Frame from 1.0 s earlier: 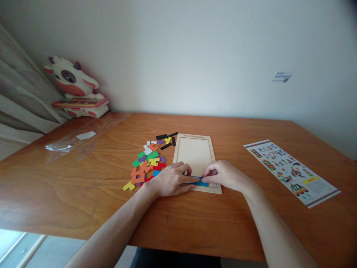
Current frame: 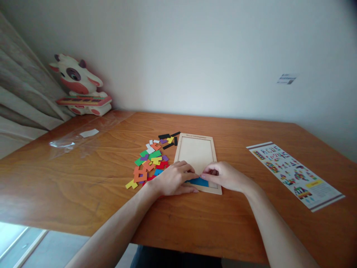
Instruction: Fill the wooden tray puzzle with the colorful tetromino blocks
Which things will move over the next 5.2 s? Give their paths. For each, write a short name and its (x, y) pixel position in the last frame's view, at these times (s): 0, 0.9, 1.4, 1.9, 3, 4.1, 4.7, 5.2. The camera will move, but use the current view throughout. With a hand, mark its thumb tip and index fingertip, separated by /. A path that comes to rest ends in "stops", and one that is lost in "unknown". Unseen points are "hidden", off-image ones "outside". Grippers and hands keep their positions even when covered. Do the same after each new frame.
blue puzzle block: (204, 182) (202, 178) (199, 171) (201, 167) (198, 163) stops
blue puzzle block: hidden (181, 174) (183, 170) (182, 166) (180, 160) stops
red zigzag puzzle block: hidden hidden hidden hidden (157, 181) (157, 181) (163, 179) (187, 155)
left hand: (199, 193)/(200, 179) (185, 180)/(187, 160) (186, 173)/(186, 157) (185, 170)/(186, 164) (162, 139)/(164, 140) (130, 132)/(133, 139) (139, 133)/(137, 140) (150, 134)/(150, 144)
right hand: (200, 177)/(203, 179) (198, 182)/(203, 172) (198, 174)/(202, 169) (198, 169)/(194, 165) (193, 165)/(192, 163) (156, 187)/(158, 179) (165, 177)/(162, 171) (186, 159)/(186, 155)

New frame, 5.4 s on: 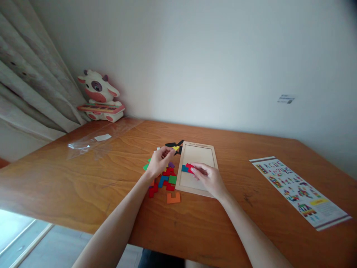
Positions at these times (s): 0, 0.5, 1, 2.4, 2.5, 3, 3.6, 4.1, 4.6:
red zigzag puzzle block: (190, 167) (188, 174) (186, 180) (191, 171) (190, 170) (188, 171) (188, 174) (185, 179) (184, 179)
left hand: (175, 151)/(174, 155) (181, 167)/(186, 167) (180, 167)/(184, 167) (187, 168)/(187, 166) (187, 169)/(188, 165) (189, 171)/(189, 168) (182, 157)/(181, 157) (182, 156)/(180, 154) (176, 151)/(175, 149)
right hand: (192, 169)/(190, 165) (190, 174)/(189, 171) (188, 179)/(187, 177) (191, 170)/(191, 169) (190, 170)/(191, 167) (189, 171)/(191, 168) (189, 172)/(191, 170) (187, 176)/(187, 173) (187, 178)/(186, 175)

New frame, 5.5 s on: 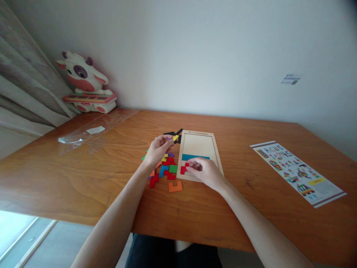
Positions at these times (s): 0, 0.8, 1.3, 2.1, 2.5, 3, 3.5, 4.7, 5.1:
red zigzag puzzle block: (171, 176) (171, 176) (169, 176) (166, 184) (188, 160) (192, 159) (190, 159) (189, 172) (189, 172)
left hand: (175, 140)/(173, 138) (171, 138)/(170, 137) (175, 139)/(173, 142) (180, 147)/(177, 150) (183, 149)/(181, 152) (189, 160)/(188, 156) (191, 159)/(190, 160) (186, 166)/(185, 166) (187, 165)/(185, 166)
right hand: (187, 168)/(186, 164) (176, 178)/(176, 178) (171, 182)/(173, 179) (169, 186)/(171, 186) (190, 164)/(187, 159) (192, 162)/(190, 160) (194, 163)/(190, 160) (192, 171)/(189, 169) (190, 169)/(188, 168)

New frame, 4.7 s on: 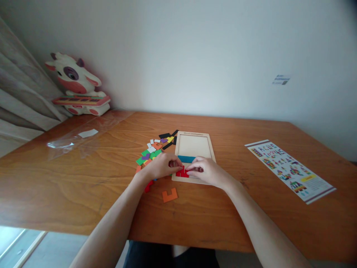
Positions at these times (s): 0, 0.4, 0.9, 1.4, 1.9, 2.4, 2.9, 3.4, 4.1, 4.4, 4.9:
red zigzag puzzle block: (148, 186) (148, 186) (148, 186) (148, 186) (149, 189) (151, 191) (146, 190) (147, 193) (152, 198) (179, 166) (191, 157)
left hand: (182, 168)/(181, 168) (183, 166)/(181, 167) (172, 150)/(171, 151) (150, 189)/(150, 187) (146, 187)/(153, 190) (154, 196)/(156, 188) (154, 198)/(150, 189) (151, 198)/(149, 189) (155, 200)/(150, 195) (175, 166)/(174, 164) (185, 155)/(184, 155)
right hand: (188, 173)/(185, 171) (186, 170)/(184, 169) (187, 165)/(185, 167) (192, 158)/(188, 162) (202, 149)/(198, 153) (200, 150)/(196, 154) (200, 151)/(196, 154) (199, 152)/(195, 154) (199, 151)/(195, 154) (198, 152)/(193, 154) (194, 157)/(194, 157)

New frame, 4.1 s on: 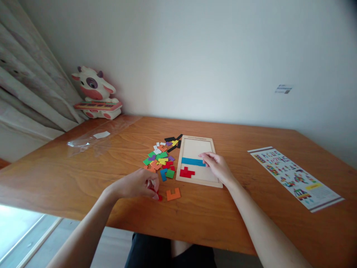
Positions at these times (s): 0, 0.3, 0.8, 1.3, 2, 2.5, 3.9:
red zigzag puzzle block: (157, 194) (182, 167) (194, 159) (197, 161) (196, 163) (196, 168) (208, 149)
left hand: (160, 197)/(155, 193) (179, 166)/(178, 165) (188, 157)/(187, 157) (184, 162)/(185, 161) (191, 166)/(193, 160) (192, 171)/(193, 164) (192, 166)/(194, 164)
right hand: (202, 154)/(198, 157) (200, 154)/(196, 157) (197, 159)/(197, 160) (197, 164)/(196, 156) (197, 165)/(193, 159) (197, 166)/(198, 165) (211, 148)/(210, 148)

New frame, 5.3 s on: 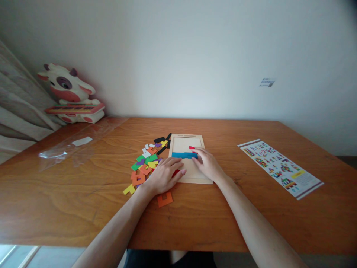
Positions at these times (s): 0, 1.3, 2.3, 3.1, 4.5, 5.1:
red zigzag puzzle block: (192, 148) (187, 155) (187, 175) stops
left hand: (184, 172)/(186, 166) (179, 163)/(180, 152) (179, 169)/(183, 166) (178, 169)/(182, 166) (175, 173)/(183, 172) (174, 173)/(182, 172)
right hand: (193, 157)/(189, 150) (188, 159)/(189, 157) (186, 171)/(189, 171) (188, 166)/(187, 167) (183, 179)/(186, 172) (183, 175)/(184, 172)

